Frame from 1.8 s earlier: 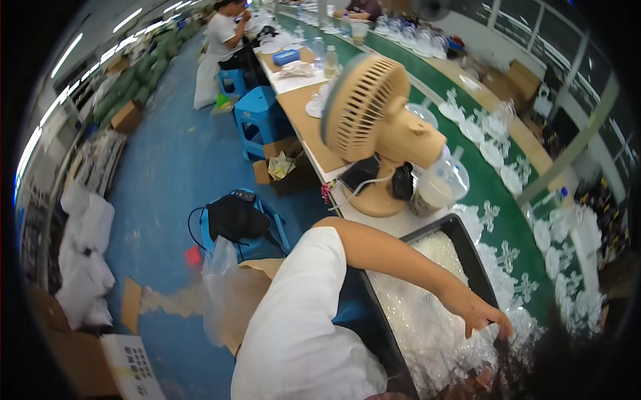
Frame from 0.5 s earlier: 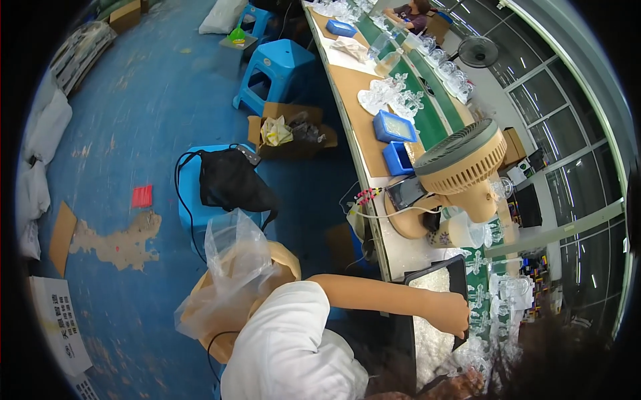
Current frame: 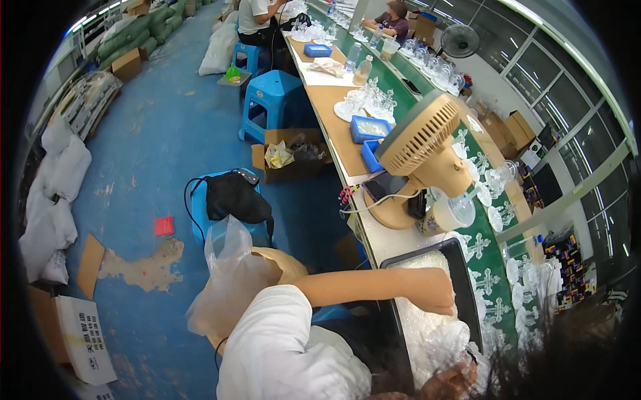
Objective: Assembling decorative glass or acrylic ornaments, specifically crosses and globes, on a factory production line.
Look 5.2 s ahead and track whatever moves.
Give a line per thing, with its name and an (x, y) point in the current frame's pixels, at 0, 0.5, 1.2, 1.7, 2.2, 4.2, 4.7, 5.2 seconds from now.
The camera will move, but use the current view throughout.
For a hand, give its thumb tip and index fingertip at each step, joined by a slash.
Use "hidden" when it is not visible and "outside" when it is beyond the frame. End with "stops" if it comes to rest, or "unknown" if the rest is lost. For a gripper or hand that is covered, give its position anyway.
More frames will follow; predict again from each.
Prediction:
clear cross ornament on white round base: (446, 343) (436, 347) (454, 353) (441, 361) (447, 351) (448, 351) (450, 342) (453, 339)
thin wooden-handled brush: hidden hidden hidden hidden hidden (460, 389) (443, 387) (443, 389)
left hand: (446, 314)/(433, 302) (451, 299)/(436, 291) (454, 319)/(445, 308) (433, 311)/(429, 305) (456, 345)/(479, 327) (431, 347)/(456, 332) (446, 336)/(458, 309) (451, 338)/(468, 306)
right hand: (462, 363)/(464, 367) (454, 364)/(464, 363) (471, 362)/(480, 362) (458, 370)/(468, 368) (435, 374)/(435, 375) (449, 365)/(467, 367) (436, 369)/(452, 362) (431, 370)/(448, 367)

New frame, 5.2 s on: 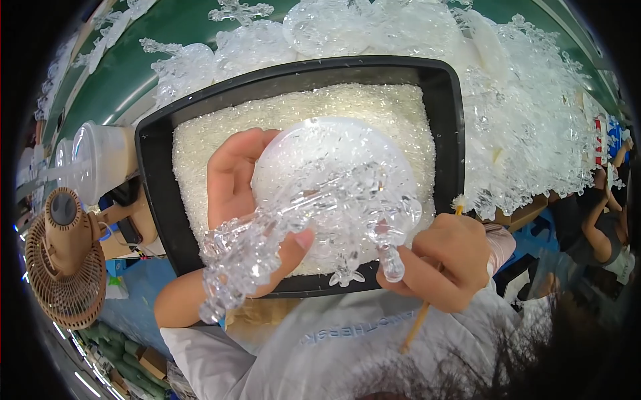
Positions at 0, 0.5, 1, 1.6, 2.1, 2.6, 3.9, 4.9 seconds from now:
clear cross ornament on white round base: (329, 200) (330, 213) (332, 225) (330, 216) (321, 213) (363, 231) (362, 228) (368, 224)
thin wooden-handled brush: (431, 285) (459, 212) (409, 266) (410, 261) (455, 220) (440, 292) (423, 291) (418, 290)
left hand: (312, 233)/(251, 127) (320, 244)/(249, 133) (319, 243)/(258, 153) (322, 246)/(253, 134) (314, 235)/(254, 129) (312, 237)/(318, 148) (334, 211)/(345, 196) (265, 169)/(263, 161)
right hand: (385, 252)/(393, 245) (390, 243)/(384, 246) (370, 264)/(381, 253) (380, 254)/(365, 252) (387, 265)/(380, 266) (413, 231)/(430, 206) (399, 224)/(414, 205) (405, 225)/(412, 205)

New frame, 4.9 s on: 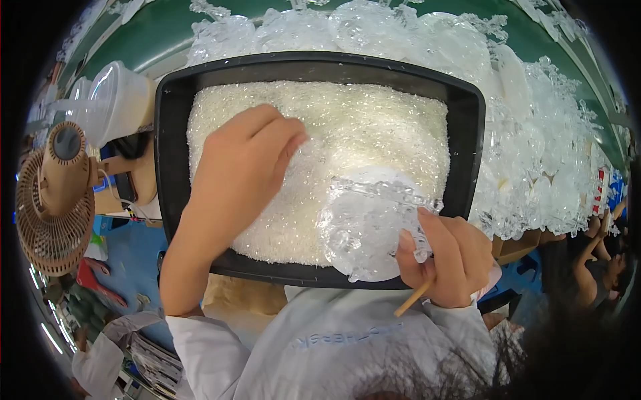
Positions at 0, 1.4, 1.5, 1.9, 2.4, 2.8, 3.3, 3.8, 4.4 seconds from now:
clear cross ornament on white round base: (379, 222) (372, 208) (372, 186) (362, 196) (377, 235) (389, 207) (379, 206) (371, 218) (377, 215)
thin wooden-handled brush: (417, 294) (443, 308) (438, 299) (433, 297) (428, 330) (453, 297) (462, 284) (460, 294) (461, 295)
left hand: (285, 150)/(285, 141) (270, 161)/(272, 148) (281, 154)/(286, 137) (283, 155)/(289, 137) (192, 297)/(273, 103) (206, 139)/(247, 140) (272, 142)/(289, 137) (294, 194)/(314, 135) (287, 151)/(282, 148)
right hand: (413, 229)/(424, 209) (405, 243)/(420, 221) (406, 240)/(425, 219) (399, 238)/(418, 232) (414, 259)/(420, 252) (416, 240)/(432, 222) (407, 228)/(451, 226) (407, 237)/(446, 236) (408, 235)/(441, 230)

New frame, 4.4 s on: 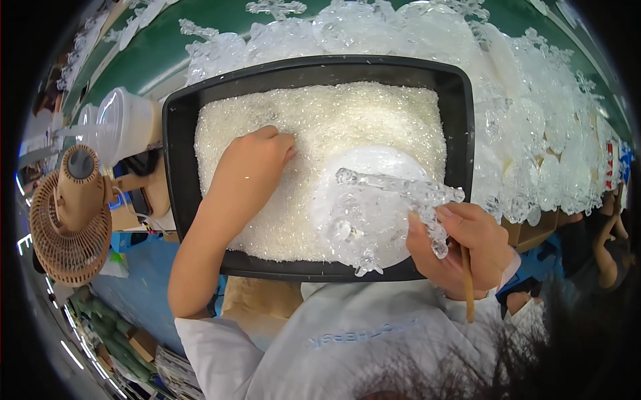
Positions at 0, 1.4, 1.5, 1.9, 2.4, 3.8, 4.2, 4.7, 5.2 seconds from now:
clear cross ornament on white round base: (376, 205) (378, 198) (376, 198) (377, 204) (360, 217) (376, 200) (375, 194) (339, 156) (342, 171)
thin wooden-handled brush: (468, 280) (453, 283) (453, 280) (435, 286) (458, 285) (414, 260) (407, 256) (477, 244) (436, 244)
left hand: (289, 154)/(285, 152) (297, 153)/(295, 134) (301, 156)/(297, 142) (335, 199)/(350, 184) (330, 162)/(369, 149) (332, 190)/(349, 143) (331, 171)/(354, 139) (275, 120)/(303, 91) (280, 265)/(294, 137)
right hand: (410, 223)/(440, 214) (406, 218)/(430, 209) (405, 218)/(429, 207) (403, 221)/(420, 212) (406, 235)/(420, 208) (381, 274)/(403, 261) (388, 276)/(399, 266) (500, 258)/(488, 217) (387, 263)/(403, 174)

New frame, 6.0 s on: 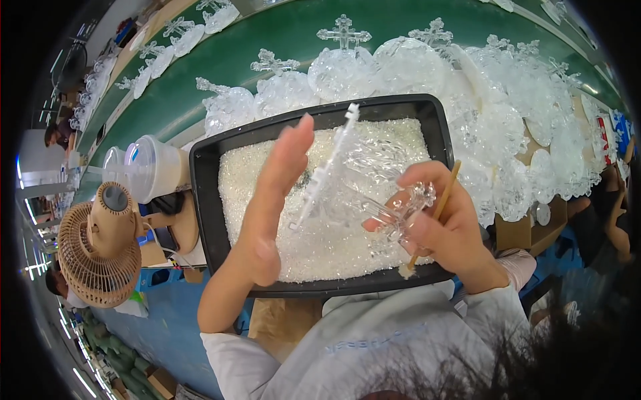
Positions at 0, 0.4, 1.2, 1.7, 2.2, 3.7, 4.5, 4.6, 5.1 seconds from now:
clear cross ornament on white round base: (351, 180) (342, 195) (315, 215) (320, 220) (330, 216) hidden hidden hidden hidden
thin wooden-handled brush: (434, 215) (436, 218) (467, 191) (463, 199) (463, 203) hidden (585, 81) (586, 80) (590, 78)
clear cross ornament on white round base: hidden hidden hidden hidden hidden (559, 90) (559, 90) (559, 90) (582, 79)
left hand: (279, 239)/(315, 141) (273, 169)/(328, 148) (254, 178)/(314, 170) (237, 184)/(311, 173) (233, 179)/(304, 165) (326, 166)/(330, 157) (366, 139)/(366, 126) (372, 141)/(372, 127) (390, 133)/(396, 113)
right hand: (412, 225)/(395, 185) (446, 188)/(406, 140) (522, 179)/(479, 181) (490, 201)/(455, 189) (487, 206)/(454, 197) unknown

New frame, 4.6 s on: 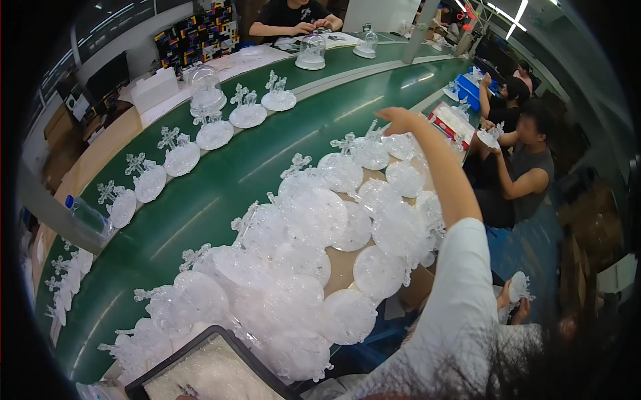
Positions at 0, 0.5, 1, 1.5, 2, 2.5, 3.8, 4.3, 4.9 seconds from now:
thin wooden-handled brush: (396, 106) (396, 102) (269, 136) (176, 394) outside outside outside (226, 388) outside
clear cross ornament on white round base: (371, 151) (381, 122) (197, 309) outside outside outside outside outside outside
left hand: (213, 352)/(212, 334) (215, 349)/(217, 321) outside/(181, 365) outside/(146, 379) outside/(139, 373) outside/(155, 371) outside/(143, 372) outside/(150, 372) outside/(159, 371)
right hand: (383, 130)/(379, 114) (396, 107)/(398, 98) (242, 214)/(257, 160) outside/(148, 389) outside outside outside outside outside

